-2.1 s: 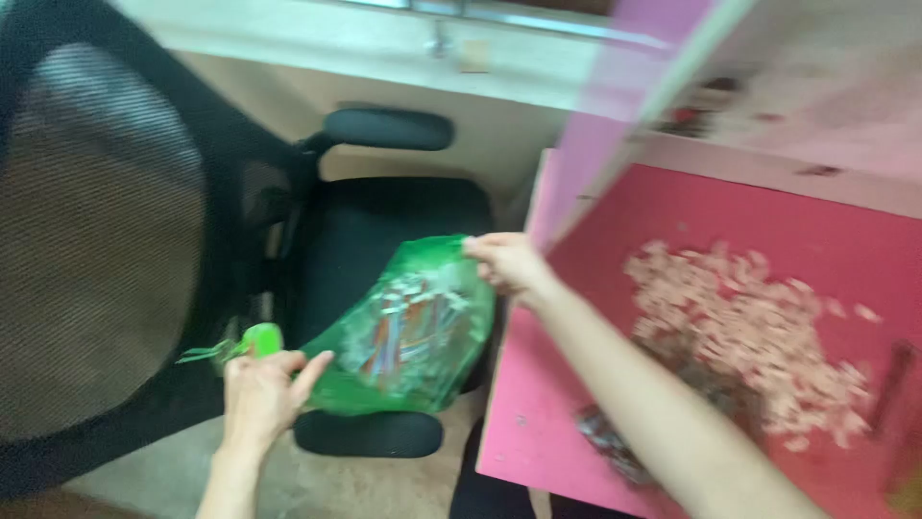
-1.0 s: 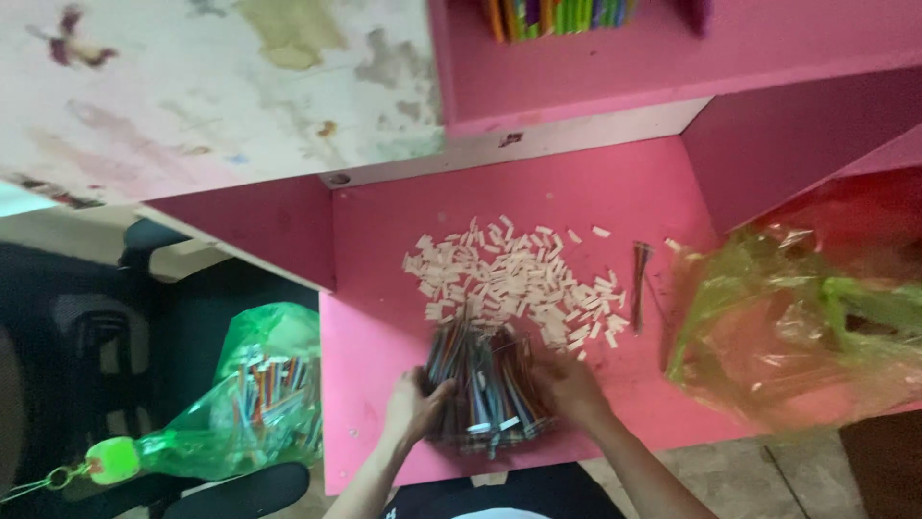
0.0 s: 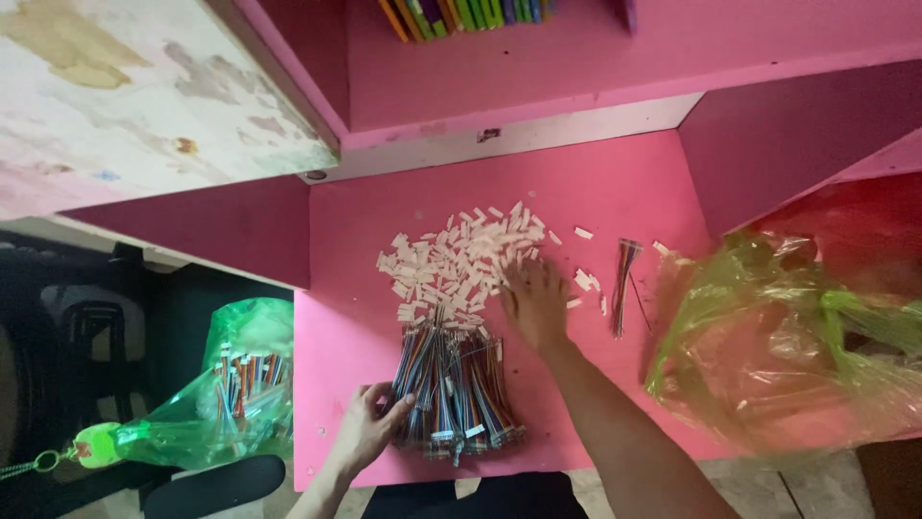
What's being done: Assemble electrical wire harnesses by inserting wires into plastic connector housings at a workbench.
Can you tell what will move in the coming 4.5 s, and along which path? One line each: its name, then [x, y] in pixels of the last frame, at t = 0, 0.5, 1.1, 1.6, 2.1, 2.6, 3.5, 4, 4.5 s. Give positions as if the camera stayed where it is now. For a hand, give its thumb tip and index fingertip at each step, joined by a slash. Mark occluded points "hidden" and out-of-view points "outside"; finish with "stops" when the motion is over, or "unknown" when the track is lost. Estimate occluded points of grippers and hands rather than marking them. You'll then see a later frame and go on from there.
large bundle of multicolored wires: [454, 389] [527, 375] stops
handful of white connector housings: hidden [577, 252] [602, 269] [560, 379] [580, 379] [604, 380] [574, 374] [576, 369] [587, 386]
multicolored ribbon wire harness: hidden [430, 374] [433, 329] [512, 315] [513, 304] [505, 402] [485, 401] [481, 397] [481, 394]
left hand: [411, 397]/[391, 385] [423, 384]/[418, 378] [416, 336]/[412, 316] [518, 369]/[524, 339] [523, 356]/[535, 353] [538, 353]/[547, 354] [529, 352]/[539, 359] [537, 372]/[544, 375] [537, 370]/[546, 373]
right hand: [499, 289]/[510, 265] [560, 250]/[564, 243] [628, 240]/[621, 242] [533, 339]/[533, 362] [521, 383]/[521, 394] [587, 327]/[568, 352] [563, 317]/[526, 330] [559, 338]/[549, 333] [564, 342]/[543, 354]

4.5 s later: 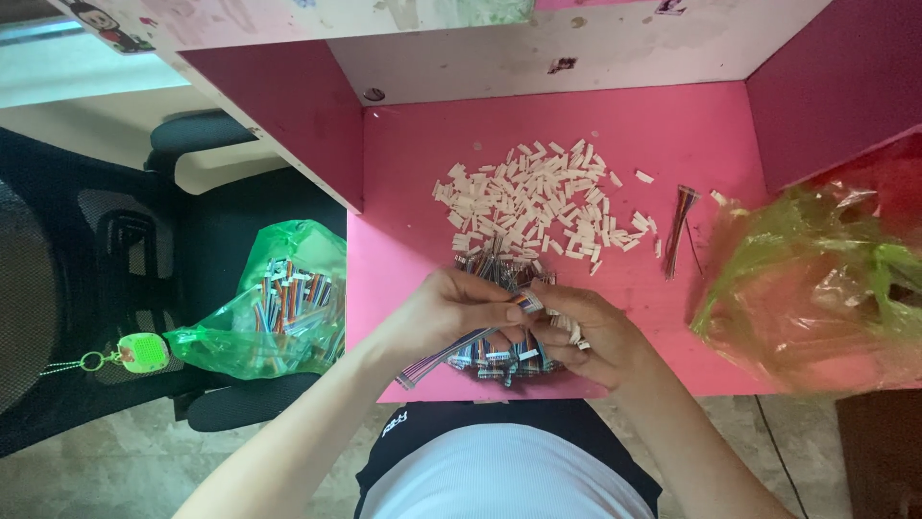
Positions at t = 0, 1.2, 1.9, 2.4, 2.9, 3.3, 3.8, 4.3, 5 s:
handful of white connector housings: [572, 330] [588, 328] [567, 313] [570, 309] [566, 307] [572, 308] [568, 312] [565, 315] [583, 308]
multicolored ribbon wire harness: [465, 343] [459, 322] [464, 327] [464, 330] [470, 324] [472, 325] [470, 323] [475, 309] [434, 274]
left hand: [516, 311]/[526, 316] [510, 321]/[505, 331] [509, 324]/[507, 334] [507, 305]/[509, 321] [507, 312]/[500, 317] [506, 309]/[508, 318] [510, 311]/[511, 322] [506, 316]/[497, 326] [454, 310]/[429, 316]
right hand: [546, 288]/[527, 304] [547, 307]/[528, 298] [525, 315]/[522, 307] [530, 315]/[526, 304] [525, 314]/[519, 302] [532, 314]/[529, 306] [528, 321]/[524, 312] [527, 308]/[523, 303] [569, 276]/[551, 274]

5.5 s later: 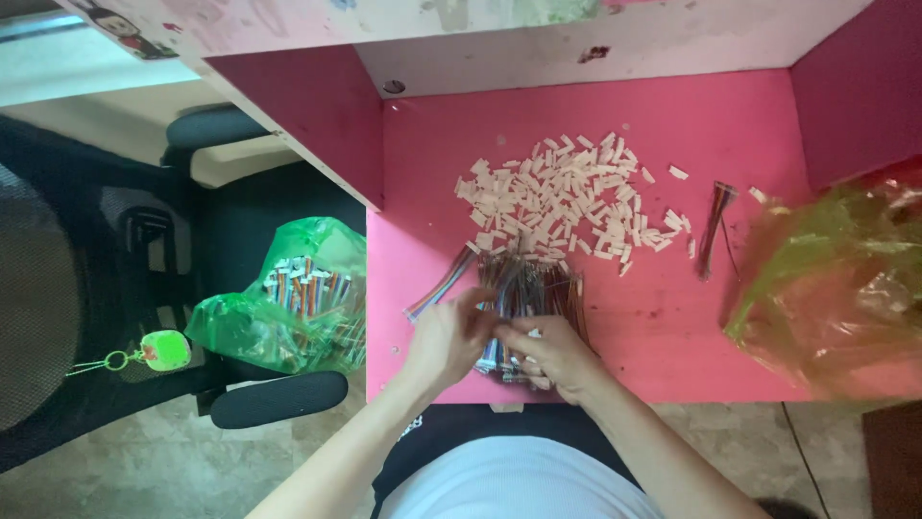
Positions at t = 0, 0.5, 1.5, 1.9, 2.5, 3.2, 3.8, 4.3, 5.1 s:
handful of white connector housings: [536, 368] [601, 389] [618, 394] [616, 341] [610, 352] [611, 348] [607, 346] [604, 334] [608, 342]
multicolored ribbon wire harness: [500, 310] [530, 318] [528, 310] [520, 365] [512, 349] [521, 362] [512, 365] [501, 342] [492, 359]
left hand: [492, 315]/[490, 296] [512, 297]/[547, 313] [541, 249]/[555, 246] [564, 328]/[569, 332] [559, 319]/[563, 326] [562, 321]/[569, 328] [554, 315]/[566, 325] [542, 300]/[551, 313] [545, 343]/[552, 355]
right hand: [499, 333]/[488, 341] [555, 360]/[555, 375] [566, 367]/[557, 376] [584, 292]/[587, 332] [578, 301]/[558, 309] [585, 293]/[575, 328] [580, 297]/[569, 306] [605, 290]/[559, 284] [575, 328]/[556, 319]

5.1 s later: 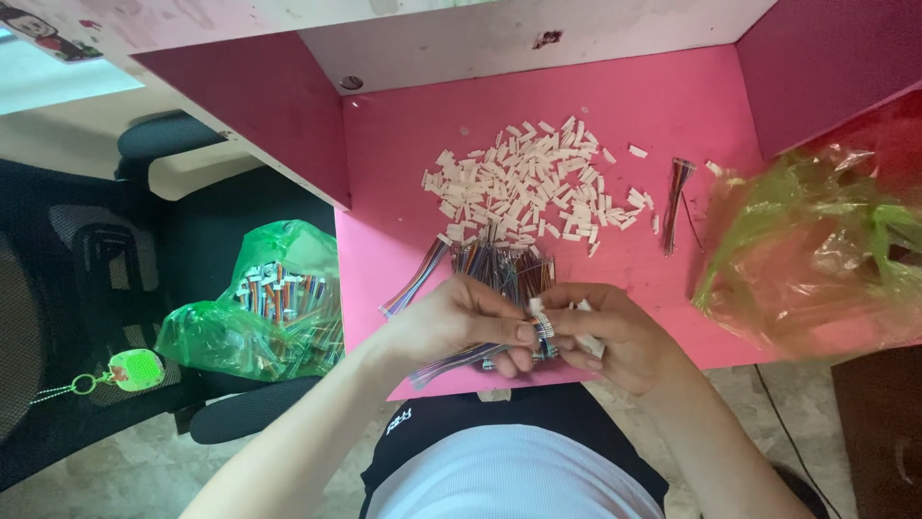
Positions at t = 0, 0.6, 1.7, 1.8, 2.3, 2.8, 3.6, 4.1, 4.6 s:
handful of white connector housings: [588, 329] [594, 336] [570, 316] [570, 323] [586, 324] [584, 317] [597, 334] [594, 337] [589, 324]
multicolored ribbon wire harness: [475, 353] [458, 343] [453, 341] [452, 344] [456, 344] [455, 325] [467, 310] [457, 322] [470, 319]
left hand: [525, 333]/[533, 344] [523, 329]/[521, 339] [512, 323]/[510, 335] [513, 329]/[507, 346] [500, 313]/[496, 337] [509, 326]/[506, 330] [514, 314]/[512, 299] [518, 323]/[519, 306] [526, 326]/[516, 301]
right hand: [555, 317]/[536, 309] [561, 317]/[543, 307] [526, 327]/[521, 314] [529, 329]/[525, 317] [545, 322]/[535, 311] [546, 322]/[538, 307] [561, 312]/[550, 304] [560, 316]/[546, 308] [553, 318]/[544, 308]

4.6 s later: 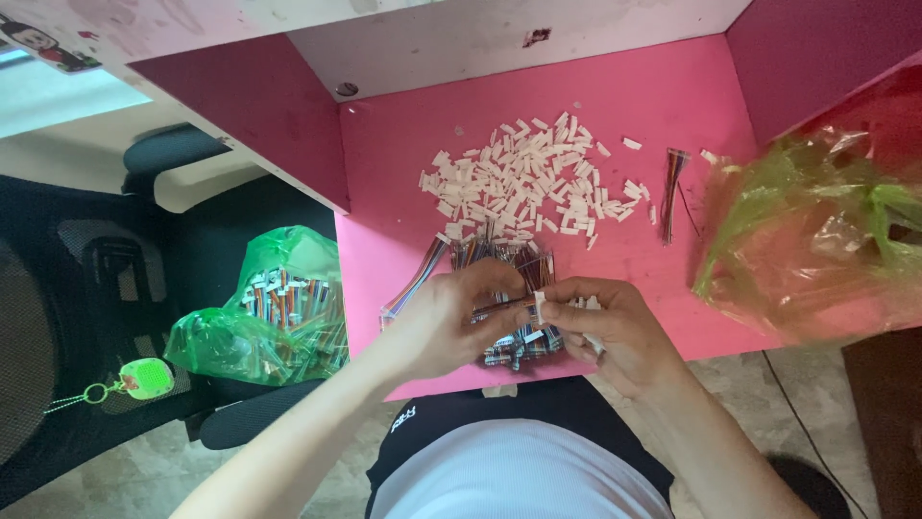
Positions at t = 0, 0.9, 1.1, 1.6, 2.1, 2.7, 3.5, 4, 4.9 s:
handful of white connector housings: [588, 314] [583, 313] [578, 314] [576, 319] [573, 317] [578, 309] [571, 380] [577, 363] [589, 326]
multicolored ribbon wire harness: [468, 313] [472, 318] [466, 315] [468, 315] [473, 314] [407, 267] stops
multicolored ribbon wire harness: hidden hidden hidden hidden hidden hidden [503, 298] [500, 308] [488, 364]
left hand: [523, 317]/[513, 293] [517, 323]/[516, 333] [515, 319]/[501, 328] [508, 313]/[505, 327] [507, 314]/[497, 317] [452, 351]/[436, 339] [507, 354]/[517, 345] [484, 246]/[506, 246] [533, 306]/[541, 316]
right hand: [552, 309]/[543, 301] [548, 315]/[540, 306] [541, 306]/[535, 301] [542, 314]/[535, 307] [537, 313]/[531, 308] [574, 280]/[559, 266] [532, 348]/[537, 362] [522, 369]/[530, 388] [560, 281]/[552, 304]

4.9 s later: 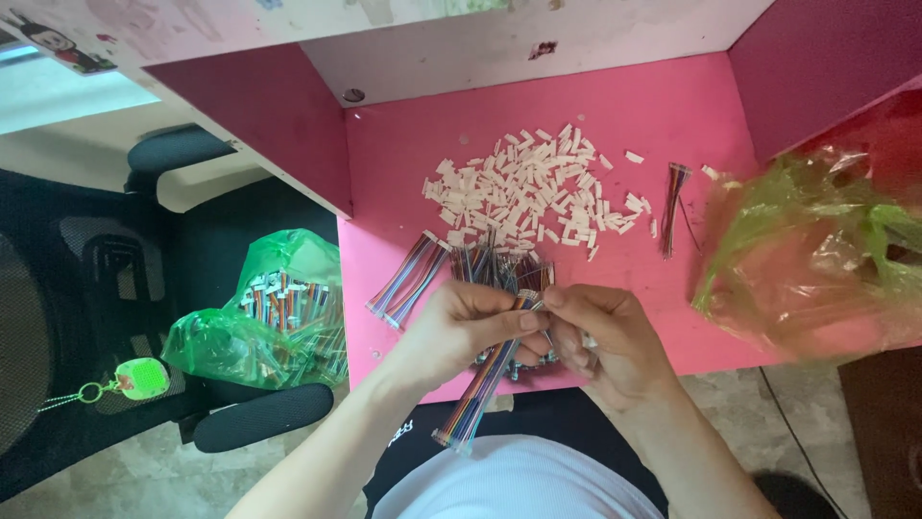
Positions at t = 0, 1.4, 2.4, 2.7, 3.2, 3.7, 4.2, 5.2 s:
handful of white connector housings: [588, 339] [575, 340] [570, 349] [578, 360] [594, 352] [596, 342] stops
multicolored ribbon wire harness: [487, 375] [474, 369] [471, 358] [478, 352] [454, 350] [452, 346] [450, 344] [453, 339]
left hand: [532, 318]/[541, 328] [527, 315]/[535, 325] [518, 321]/[531, 325] [522, 315]/[535, 320] [519, 335]/[519, 347] [521, 338]/[515, 349] [517, 340]/[512, 353] [524, 336]/[516, 349]
right hand: [559, 294]/[552, 316] [543, 290]/[540, 317] [542, 311]/[530, 317] [554, 321]/[528, 313] [558, 323]/[534, 315] [559, 328]/[538, 317] [555, 331]/[537, 317] [557, 323]/[540, 312]

